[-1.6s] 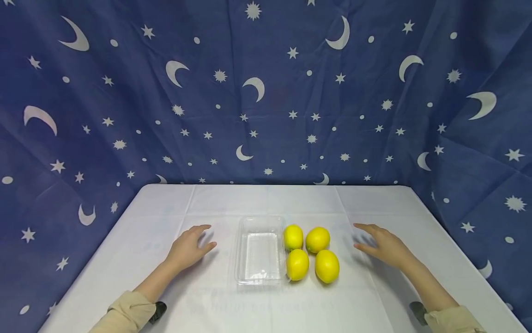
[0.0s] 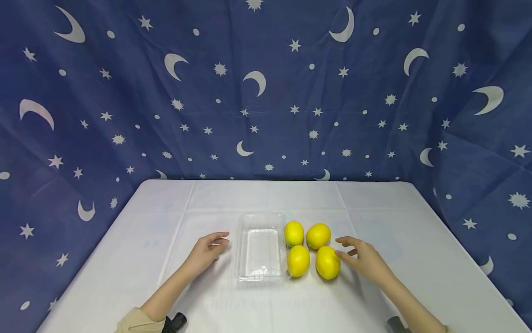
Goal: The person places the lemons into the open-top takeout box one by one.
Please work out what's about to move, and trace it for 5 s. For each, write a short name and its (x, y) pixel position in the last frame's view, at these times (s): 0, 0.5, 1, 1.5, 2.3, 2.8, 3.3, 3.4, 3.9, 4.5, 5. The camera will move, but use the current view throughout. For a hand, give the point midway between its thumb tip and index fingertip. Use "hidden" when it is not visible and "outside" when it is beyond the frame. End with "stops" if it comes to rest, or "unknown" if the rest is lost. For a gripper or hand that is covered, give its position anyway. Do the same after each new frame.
yellow lemon: (327, 263) (327, 263) (328, 263) (327, 266) (327, 265) (318, 254) (308, 247) (306, 245) (288, 237) (264, 231) (257, 232)
left hand: (227, 239) (235, 244) (239, 249) stops
right hand: (334, 247) (330, 250) (325, 253) (323, 257) (323, 256) (315, 245) (305, 238) (303, 235) (284, 228) (259, 224) (251, 225)

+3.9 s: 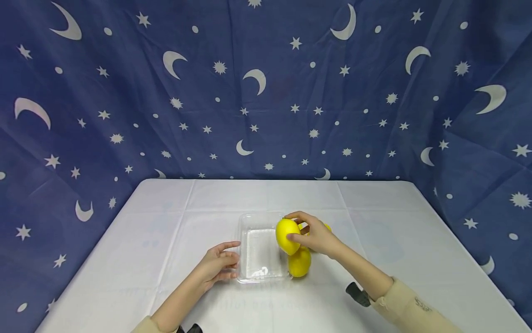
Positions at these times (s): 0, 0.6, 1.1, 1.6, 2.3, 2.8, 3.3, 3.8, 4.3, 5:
yellow lemon: (288, 237) (265, 231) (257, 233) stops
right hand: (285, 228) (260, 225) (251, 225) (249, 228) (254, 225) (256, 224) (260, 223) (267, 225) (284, 232) (300, 245)

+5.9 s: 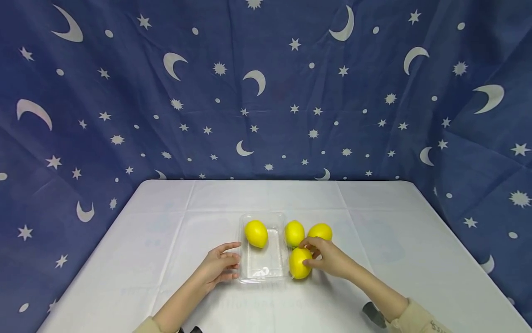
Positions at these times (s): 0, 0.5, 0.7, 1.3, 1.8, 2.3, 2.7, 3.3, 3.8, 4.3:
yellow lemon: (301, 264) (300, 269) (300, 271) (299, 271) (303, 263) (305, 259) (306, 253) (299, 242) (288, 234) (280, 229)
right hand: (301, 256) (295, 259) (293, 261) (292, 261) (299, 253) (300, 250) (301, 243) (294, 233) (282, 225) (274, 220)

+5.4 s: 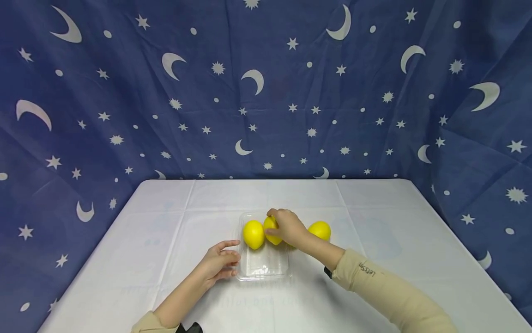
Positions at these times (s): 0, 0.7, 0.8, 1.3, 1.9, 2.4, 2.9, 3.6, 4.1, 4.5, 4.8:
right hand: (265, 225) (265, 232) (265, 232) (265, 227) (267, 226) (272, 227) (279, 225) (297, 225) (311, 229) (316, 230) (315, 231)

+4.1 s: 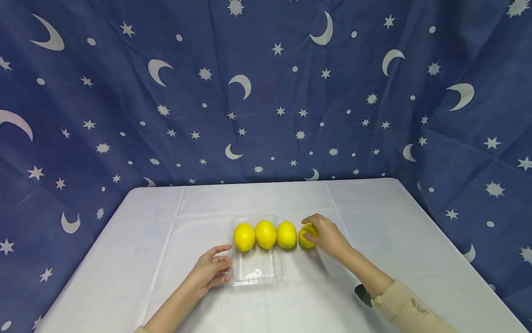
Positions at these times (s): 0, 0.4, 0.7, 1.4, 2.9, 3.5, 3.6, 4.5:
yellow lemon: (309, 237) (309, 236) (308, 235) (309, 235) (311, 237) (310, 242) (309, 242) (289, 245)
right hand: (302, 230) (307, 231) (306, 232) (306, 233) (307, 234) (305, 238) (304, 239) (285, 242)

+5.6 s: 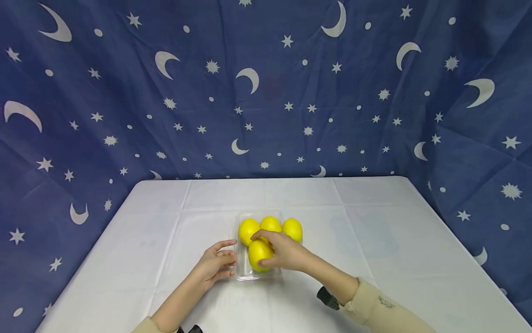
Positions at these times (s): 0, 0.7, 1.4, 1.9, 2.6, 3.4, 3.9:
yellow lemon: (261, 255) (254, 257) stops
right hand: (255, 252) (247, 254) (245, 254) (246, 256) (260, 246) (286, 218) (290, 218)

